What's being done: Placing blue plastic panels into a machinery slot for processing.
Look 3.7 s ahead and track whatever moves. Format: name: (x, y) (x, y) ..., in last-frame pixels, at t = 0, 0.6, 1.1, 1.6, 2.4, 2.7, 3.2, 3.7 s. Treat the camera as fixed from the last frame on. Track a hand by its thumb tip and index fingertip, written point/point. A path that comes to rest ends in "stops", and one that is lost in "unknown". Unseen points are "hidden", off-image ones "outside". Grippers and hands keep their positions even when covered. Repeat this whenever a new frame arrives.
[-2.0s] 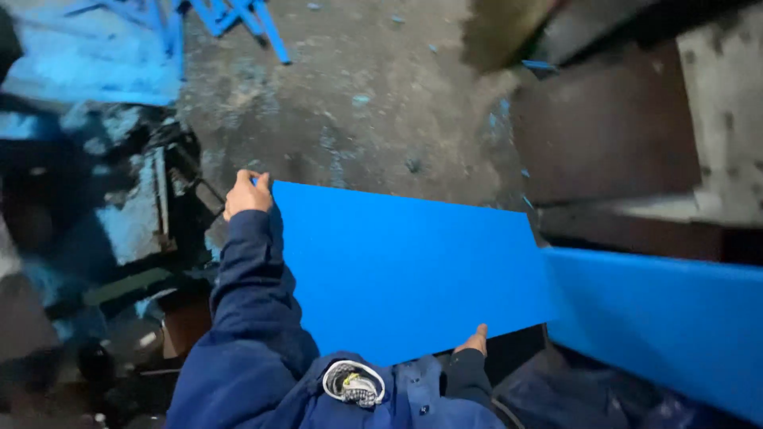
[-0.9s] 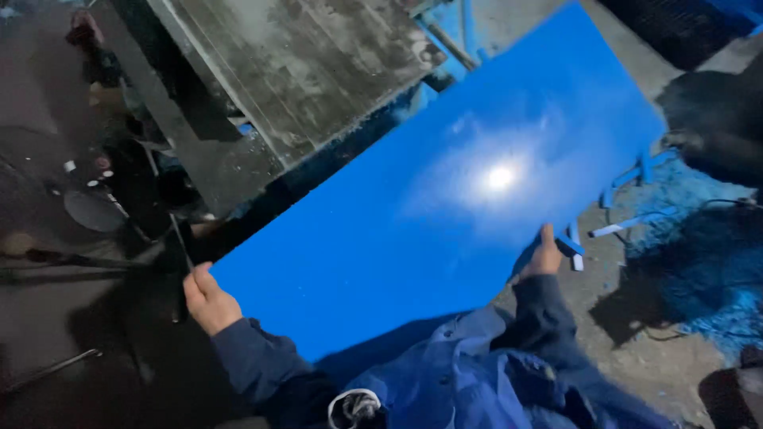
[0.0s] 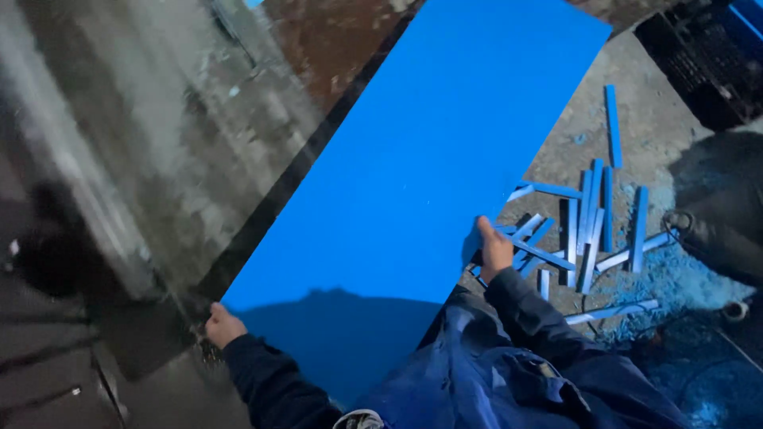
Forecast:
blue plastic panel: (417, 191) (549, 8) (539, 7) (472, 37) outside stops
left hand: (210, 307)/(223, 317) (330, 132)/(313, 126) (282, 274)/(267, 278) (181, 285)/(139, 291) (147, 276)/(96, 264) (150, 280)/(91, 264) stops
right hand: (483, 222)/(474, 225) (530, 153)/(528, 161) (491, 197)/(496, 192) (474, 171)/(478, 172) (328, 247)/(328, 203) (324, 247)/(329, 203) (329, 249)/(331, 199) (341, 250)/(338, 198)

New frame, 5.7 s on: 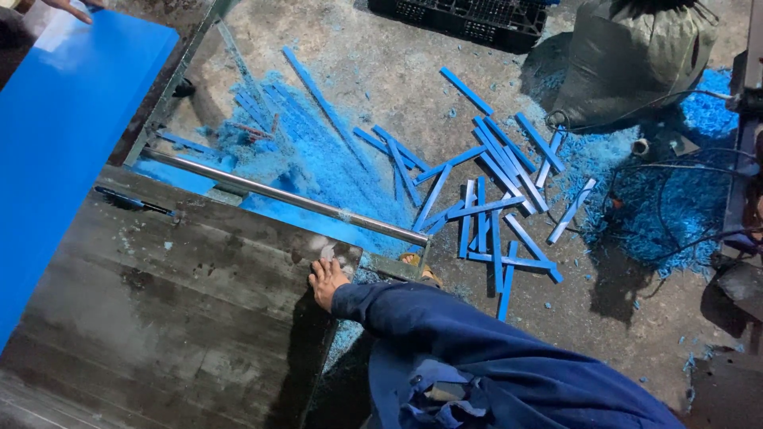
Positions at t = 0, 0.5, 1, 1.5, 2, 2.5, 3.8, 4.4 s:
right hand: (318, 291)/(312, 274) (317, 292)/(310, 276) (317, 303)/(299, 277) (279, 292)/(255, 283) (279, 289)/(265, 281) (280, 326)/(275, 314) (287, 340)/(272, 314) (285, 334)/(274, 316)

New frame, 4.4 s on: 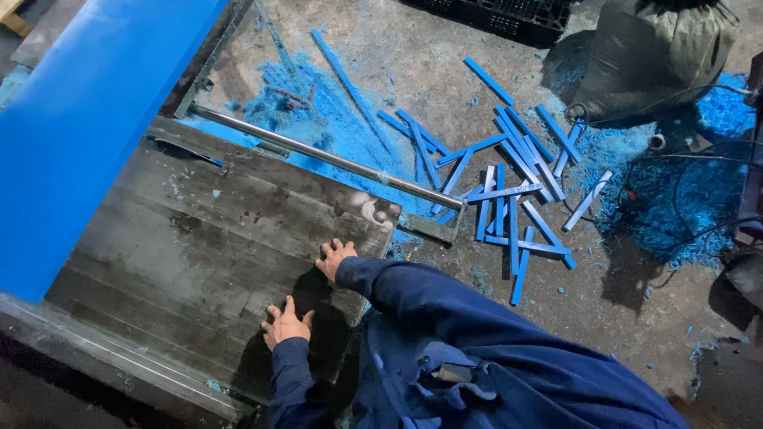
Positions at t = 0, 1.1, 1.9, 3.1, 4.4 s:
left hand: (310, 311)/(287, 295) (312, 313)/(287, 296) (310, 307)/(290, 293) (315, 302)/(295, 293) (320, 302)/(283, 280)
right hand: (329, 279)/(318, 262) (336, 288)/(314, 264) (333, 277)/(319, 261) (337, 282)/(325, 263) (342, 292)/(307, 263)

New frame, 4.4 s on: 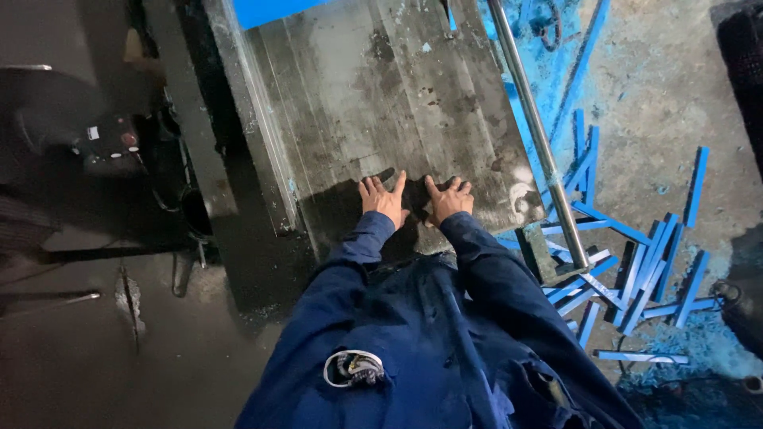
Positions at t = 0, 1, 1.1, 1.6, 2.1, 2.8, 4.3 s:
blue plastic panel: (274, 11) (274, 11) (274, 11) (274, 11) outside outside (343, 27)
left hand: (406, 213)/(400, 169) (405, 211)/(400, 181) (405, 210)/(400, 181) (406, 183)/(393, 158) (372, 57)/(344, 15) (349, 36)/(315, 11) (365, 101)/(342, 77)
right hand: (427, 223)/(427, 176) (429, 226)/(428, 179) (429, 225)/(428, 179) (431, 223)/(428, 183) (431, 216)/(431, 177) (358, 18)/outside (376, 83)/(381, 55)

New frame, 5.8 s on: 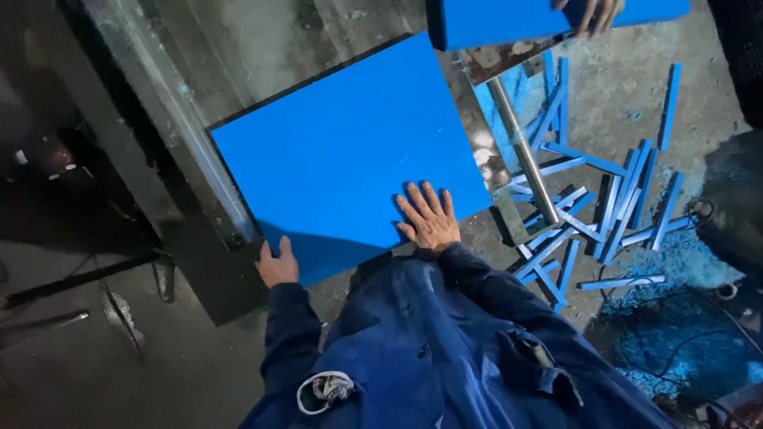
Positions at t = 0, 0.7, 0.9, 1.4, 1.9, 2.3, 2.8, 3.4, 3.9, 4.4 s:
blue plastic panel: (352, 157) (430, 111) (483, 69) outside stops
left hand: (286, 240)/(261, 243) (334, 212)/(311, 213) (387, 165)/(365, 162) (536, 105)/(528, 85) (327, 188)/(318, 179) (306, 232)/(292, 221) (335, 224)/(318, 210) (348, 235)/(320, 211) (357, 238)/(334, 215) (360, 240)/(339, 218)
right hand: (399, 226)/(398, 197) (474, 187)/(480, 157) (526, 160)/(554, 133) (550, 211)/(564, 201) (430, 198)/(439, 165) (385, 240)/(383, 205) (385, 232)/(386, 201) (386, 242)/(383, 210) stops

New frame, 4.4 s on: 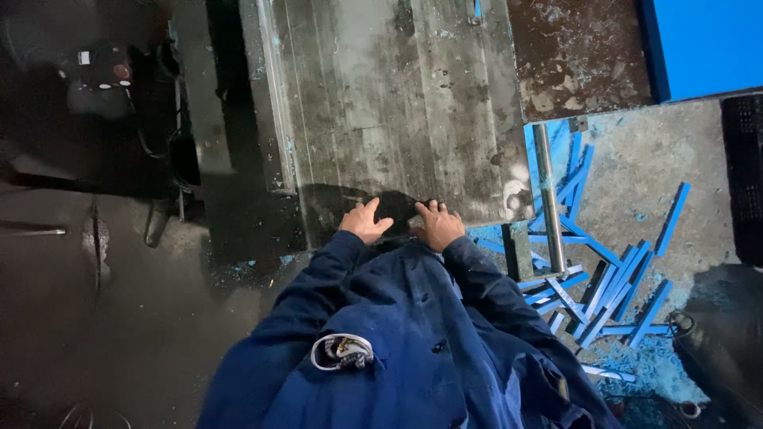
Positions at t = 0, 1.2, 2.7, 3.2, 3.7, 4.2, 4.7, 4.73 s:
left hand: (390, 221)/(375, 198) (390, 221)/(376, 197) (389, 214)/(386, 210) (381, 218)/(380, 215) (392, 218)/(380, 193) (379, 98)/(359, 70) (372, 13)/outside (370, 12)/outside
right hand: (414, 232)/(419, 204) (412, 234)/(415, 207) (414, 230)/(415, 204) (411, 230)/(415, 203) (411, 232)/(415, 205) (422, 238)/(418, 216) (428, 220)/(425, 202) (428, 214)/(426, 196)

